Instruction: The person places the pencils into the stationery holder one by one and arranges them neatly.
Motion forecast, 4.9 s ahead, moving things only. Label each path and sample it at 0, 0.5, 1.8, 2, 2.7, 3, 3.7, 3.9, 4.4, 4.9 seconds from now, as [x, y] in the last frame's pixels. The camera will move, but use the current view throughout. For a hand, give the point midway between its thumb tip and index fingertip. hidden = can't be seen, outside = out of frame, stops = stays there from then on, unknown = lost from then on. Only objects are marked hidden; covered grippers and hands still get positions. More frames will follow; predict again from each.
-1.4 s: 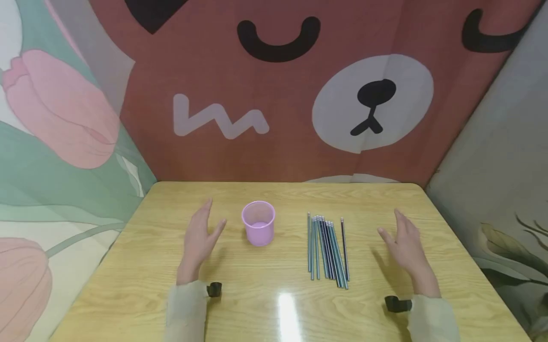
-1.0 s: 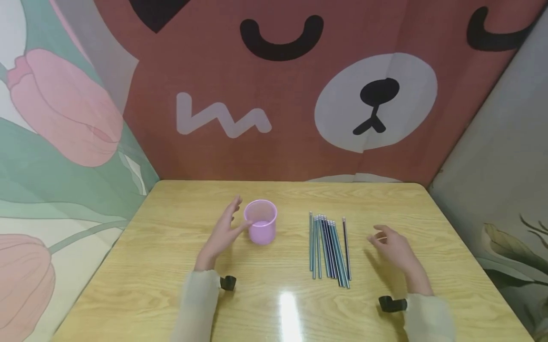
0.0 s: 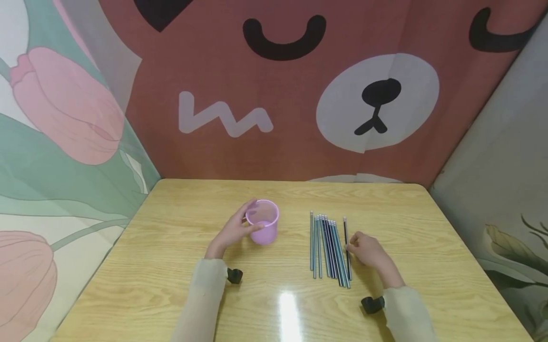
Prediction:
pink plastic pencil holder: [263, 222] [268, 234] [288, 263] [292, 265] [298, 265] stops
dark striped pencil: [348, 249] [347, 249] [358, 232] [357, 228] [353, 222] [333, 234] [322, 244] [317, 253] [313, 254] [297, 232]
left hand: [261, 212] [268, 225] [288, 254] [292, 256] [299, 259] stops
right hand: [351, 246] [350, 245] [361, 231] [358, 225] [348, 226] [332, 238] [323, 246] [322, 245] [321, 248] [337, 248]

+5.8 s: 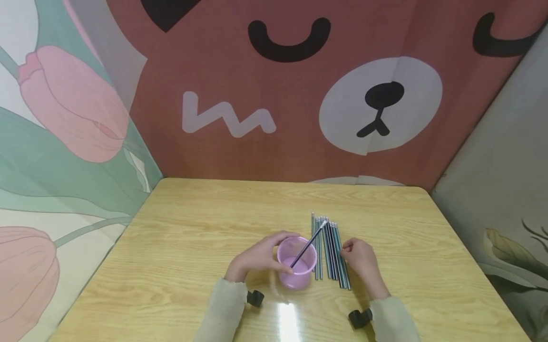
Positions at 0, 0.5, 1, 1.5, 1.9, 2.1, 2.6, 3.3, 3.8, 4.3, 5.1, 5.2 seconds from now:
pink plastic pencil holder: [296, 262] [291, 250] stops
teal pencil: [343, 256] [343, 256] [342, 256] [345, 252] [347, 238] [351, 227] [346, 216] [320, 221] [314, 226] [307, 236] [301, 231] [301, 231]
left hand: [299, 255] [294, 241] stops
right hand: [347, 252] [346, 252] [342, 252] [347, 248] [349, 235] [351, 227] [345, 216] [320, 221] [314, 224] [313, 226] [321, 226] [324, 226]

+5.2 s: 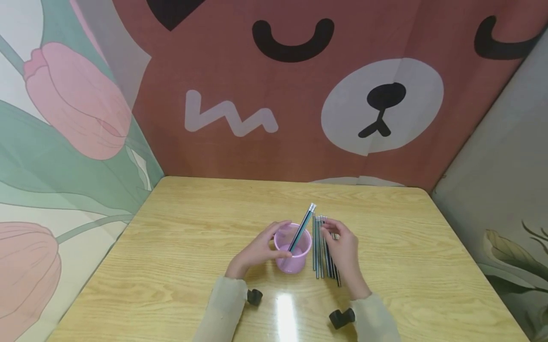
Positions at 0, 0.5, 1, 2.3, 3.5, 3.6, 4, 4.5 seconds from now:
teal pencil: [341, 254] [341, 254] [340, 254] [344, 247] [342, 216] [336, 217] [317, 226] [310, 231]
right hand: [326, 225] [339, 234] [341, 243] [348, 238] [346, 214] [338, 216] [320, 224] [315, 229]

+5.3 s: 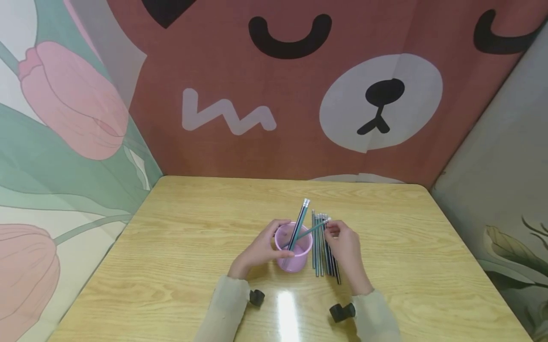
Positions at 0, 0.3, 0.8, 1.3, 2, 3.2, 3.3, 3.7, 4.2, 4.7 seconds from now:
dark striped pencil: [334, 253] [334, 253] [334, 253] [334, 251] [339, 241] [342, 217] [336, 219] [322, 223] [311, 224] [305, 227]
right hand: [329, 230] [338, 235] [337, 244] [335, 246] [341, 235] [344, 218] [339, 220] [325, 222] [314, 225] [313, 225]

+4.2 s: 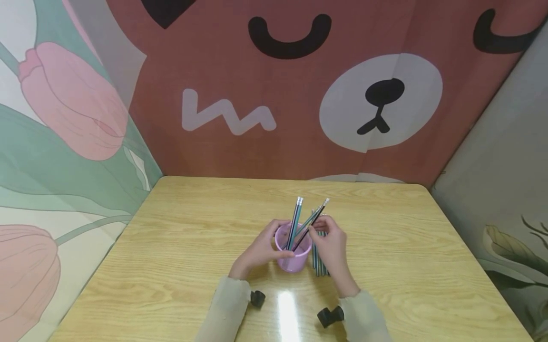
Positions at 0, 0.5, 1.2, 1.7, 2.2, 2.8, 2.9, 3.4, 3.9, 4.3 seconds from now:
dark blue striped pencil: [331, 247] [331, 247] [331, 247] [331, 247] [331, 246] [331, 246] [331, 246] [337, 237] [350, 213] [338, 213]
right hand: [314, 225] [313, 225] [334, 225] [335, 234] [332, 238] [331, 240] [332, 240] [340, 230] [351, 211] [339, 212]

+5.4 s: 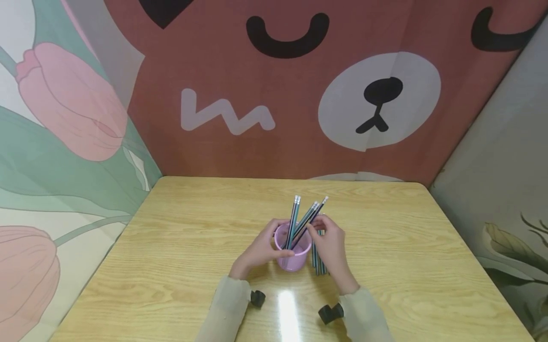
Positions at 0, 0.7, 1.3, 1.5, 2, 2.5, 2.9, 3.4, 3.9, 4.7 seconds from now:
dark blue striped pencil: [327, 245] [327, 245] [327, 245] [327, 245] [327, 244] [325, 244] [326, 245] [331, 239] [339, 223] [325, 216]
right hand: [312, 224] [314, 223] [326, 228] [329, 232] [329, 236] [326, 239] [327, 238] [334, 233] [343, 222] [328, 216]

